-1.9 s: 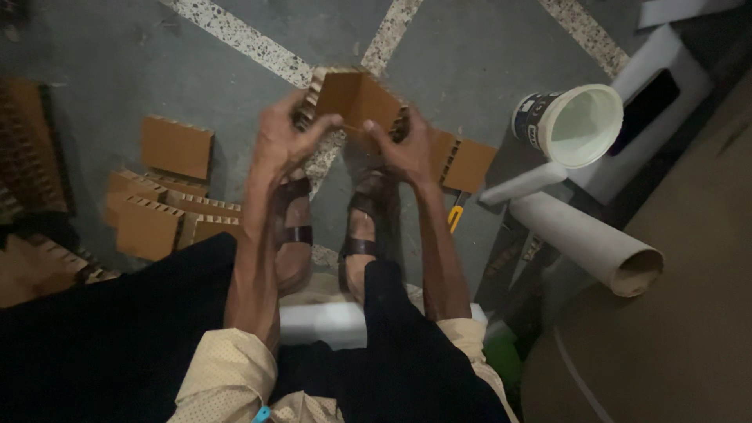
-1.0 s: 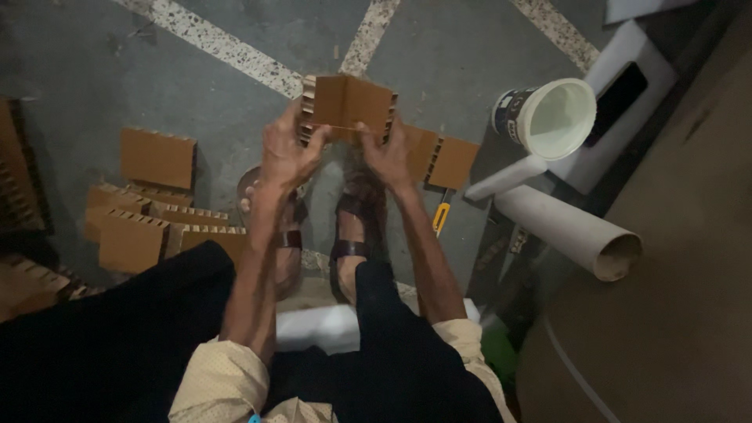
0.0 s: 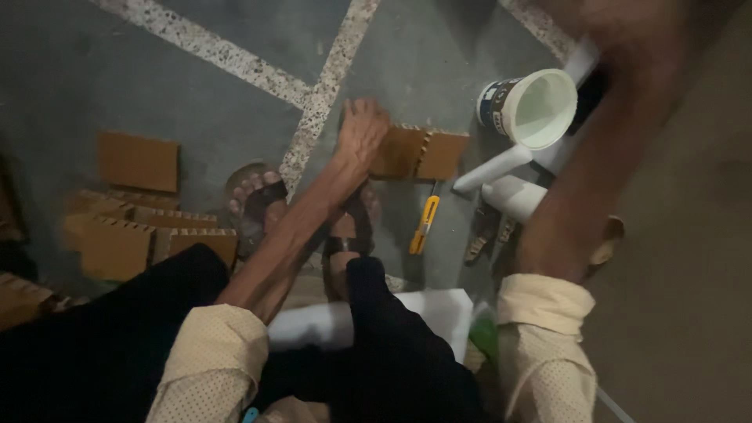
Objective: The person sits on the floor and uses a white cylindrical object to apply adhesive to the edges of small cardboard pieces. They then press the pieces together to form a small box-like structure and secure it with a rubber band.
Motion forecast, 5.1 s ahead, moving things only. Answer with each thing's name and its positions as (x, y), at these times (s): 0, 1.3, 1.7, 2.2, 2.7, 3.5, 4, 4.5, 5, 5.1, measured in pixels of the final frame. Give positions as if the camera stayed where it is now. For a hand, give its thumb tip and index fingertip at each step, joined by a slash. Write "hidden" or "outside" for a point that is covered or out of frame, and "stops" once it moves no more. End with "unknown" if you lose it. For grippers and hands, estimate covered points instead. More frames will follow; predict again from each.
folded honeycomb cardboard piece: (417, 153) (378, 121) (375, 125) (369, 125) (370, 125) (374, 138) (374, 143) (373, 136) stops
white cardboard tube: (526, 202) (526, 202) (526, 202) (550, 226) (548, 241) (539, 249) (675, 235) (567, 70) (465, 132) (471, 129)
left hand: (381, 126)/(383, 110) (377, 127)/(343, 69) (385, 132)/(350, 71) (386, 134)/(349, 74) (381, 132)/(349, 75) (387, 142)/(352, 87) (389, 145)/(355, 89) (396, 141)/(356, 81) (388, 140)/(354, 82) (387, 141)/(353, 84)
right hand: (491, 73)/(495, 7) (379, 150)/(393, 115) (503, 202)/(520, 183) (621, 230)/(632, 227) (604, 240)/(614, 243) (558, 249)/(566, 241) (554, 258)/(560, 246) (501, 171)/(506, 156) (497, 180)/(501, 161) (502, 170)/(505, 145)

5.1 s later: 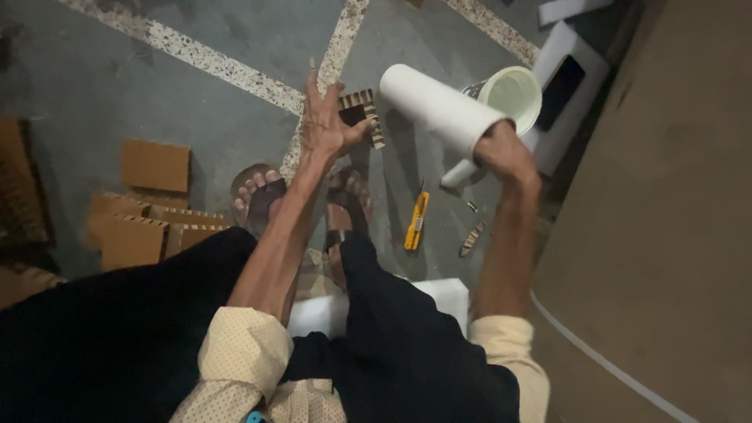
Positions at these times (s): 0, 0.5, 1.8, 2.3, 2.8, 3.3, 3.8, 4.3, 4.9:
white cardboard tube: (445, 113) (452, 95) (453, 98) (449, 96) (469, 98) (565, 219) (534, 211) (558, 202) (531, 208)
left hand: (374, 124)/(342, 77) (374, 121)/(340, 80) (371, 125)/(339, 83) (369, 127)/(338, 88) (371, 128)/(338, 89) (368, 129)/(338, 92) stops
right hand: (475, 143)/(476, 124) (487, 102)/(473, 85) (416, 173)/(409, 156) (448, 146)/(506, 111) (469, 121)/(497, 102) (559, 246)/(568, 243) (539, 234)/(544, 232) (558, 247)/(563, 242) (542, 234)/(568, 224)

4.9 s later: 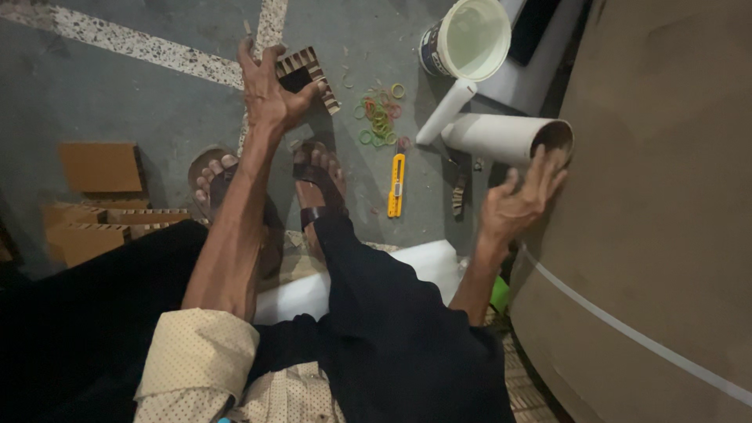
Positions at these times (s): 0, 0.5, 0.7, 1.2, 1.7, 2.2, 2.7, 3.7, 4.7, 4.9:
single rubber band: hidden hidden hidden (386, 102) (355, 111) (339, 102) (331, 103) hidden (301, 107) (303, 109)
left hand: (318, 86)/(279, 46) (321, 84)/(279, 44) (319, 83)/(279, 42) (322, 83)/(280, 43) (314, 72)/(250, 18) (337, 106)/(335, 101) (320, 99)/(322, 101) (306, 83)/(310, 85) (230, 90)/(248, 30) (263, 91)/(269, 50)
right hand: (521, 164)/(549, 149) (402, 84)/(409, 75) (398, 79)/(401, 78) (385, 89)/(383, 88) (358, 107)/(356, 104) (350, 102)/(352, 102) (374, 109)/(372, 107) (365, 112)/(364, 96) (332, 122)/(323, 22) (330, 114)/(325, 43)

